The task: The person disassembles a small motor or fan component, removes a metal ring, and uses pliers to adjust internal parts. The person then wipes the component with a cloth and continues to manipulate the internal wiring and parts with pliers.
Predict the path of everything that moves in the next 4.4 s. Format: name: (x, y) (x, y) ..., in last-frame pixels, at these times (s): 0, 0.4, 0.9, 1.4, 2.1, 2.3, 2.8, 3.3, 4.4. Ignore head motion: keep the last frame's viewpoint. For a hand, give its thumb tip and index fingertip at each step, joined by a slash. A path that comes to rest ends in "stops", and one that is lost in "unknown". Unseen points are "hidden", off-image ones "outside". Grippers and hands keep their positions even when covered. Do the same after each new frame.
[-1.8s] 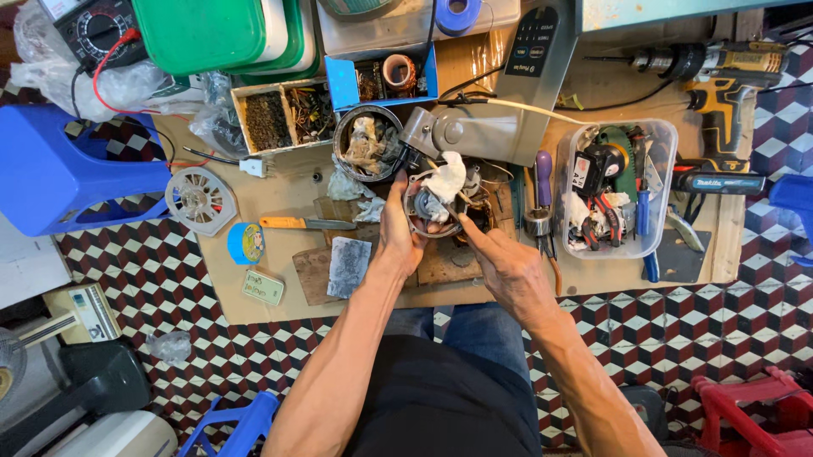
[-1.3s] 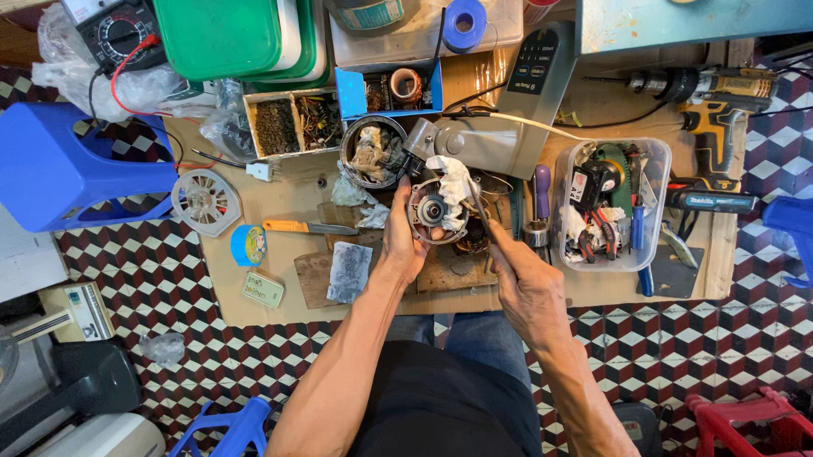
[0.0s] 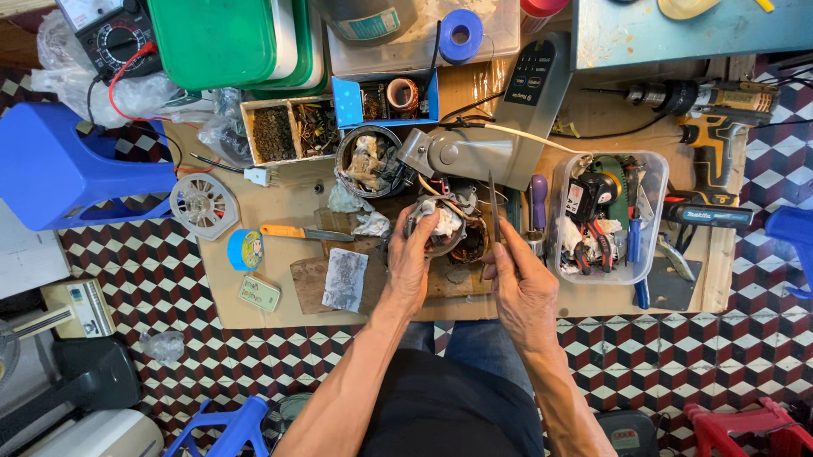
round metal motor housing: (436, 226) (436, 221) (447, 210) (445, 204) (448, 208) (447, 209) (451, 209) (449, 209) (433, 212)
thin metal file: (494, 207) (485, 213) (487, 217) (479, 205) (463, 185) (473, 171) (476, 177) (476, 181) (470, 204)
crumpled white cloth: (441, 221) (444, 215) (449, 204) (445, 202) (447, 205) (447, 206) (453, 211) (451, 212) (437, 216)
left hand: (431, 214)/(432, 204) (433, 216)/(426, 198) (428, 209)/(428, 197) (428, 202)/(428, 191) (439, 195)/(443, 193) (440, 194)/(443, 192) (444, 193)/(441, 184) (444, 193)/(444, 186) (434, 196)/(434, 189)
right hand: (496, 250)/(501, 220) (492, 253)/(492, 225) (508, 249)/(500, 224) (520, 238)/(507, 214) (489, 214)/(476, 187) (502, 208)/(490, 181) (508, 206)/(492, 181) (513, 209)/(497, 188) (489, 241)/(483, 211)

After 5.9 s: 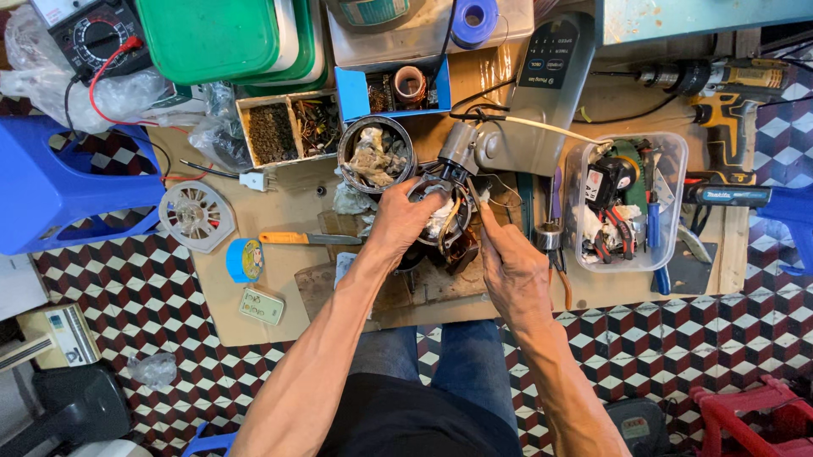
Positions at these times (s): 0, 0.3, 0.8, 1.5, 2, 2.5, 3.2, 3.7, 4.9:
round metal motor housing: (440, 211) (442, 211) (443, 210) (448, 210) (453, 211) (450, 219) (446, 212) (454, 213) (459, 216)
crumpled white cloth: (440, 218) (442, 220) (444, 217) (449, 217) (452, 217) (456, 223) (453, 215) stops
grey fan stand with control panel: (531, 128) (533, 129) (533, 129) (544, 126) (547, 125) (548, 131) (539, 124) stops
right hand: (487, 246)/(486, 212) (487, 248)/(486, 214) (489, 257)/(491, 219) (488, 246)/(493, 213) (484, 244)/(493, 211) (483, 242)/(494, 213) (474, 249)/(482, 219) (471, 240)/(482, 213) (464, 238)/(474, 212)

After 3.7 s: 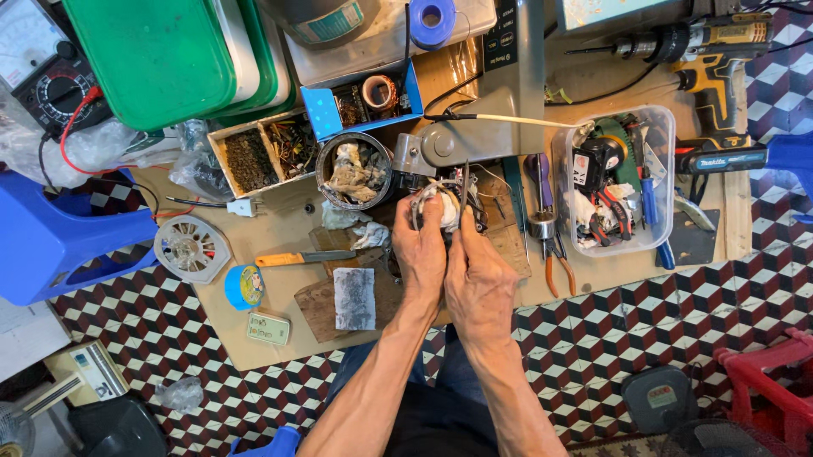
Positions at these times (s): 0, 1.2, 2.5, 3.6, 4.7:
thin metal file: (465, 190) (456, 199) (461, 182) (467, 190) (467, 171)
right hand: (458, 240)/(467, 211) (451, 238)/(459, 211) (458, 234)/(464, 203) (480, 237)/(478, 201) (505, 208)/(486, 178)

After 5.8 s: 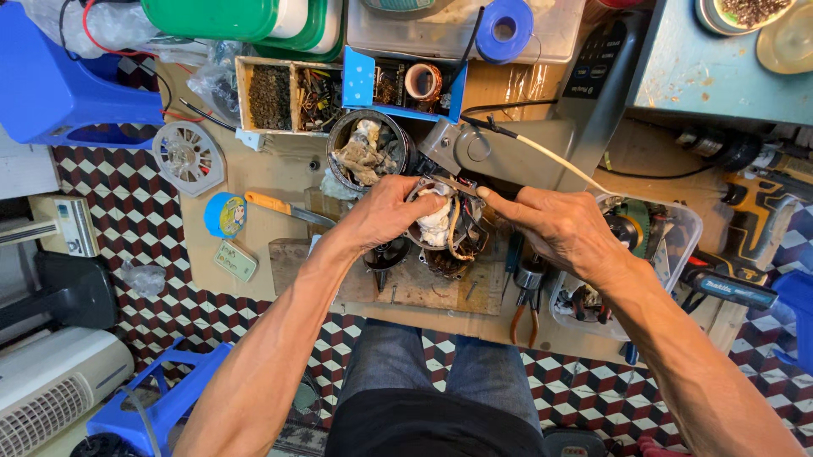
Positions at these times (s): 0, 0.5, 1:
thin metal file: (456, 185) (474, 187) (477, 181)
right hand: (517, 221)/(487, 192) (527, 230)/(494, 194) (486, 235)/(486, 197)

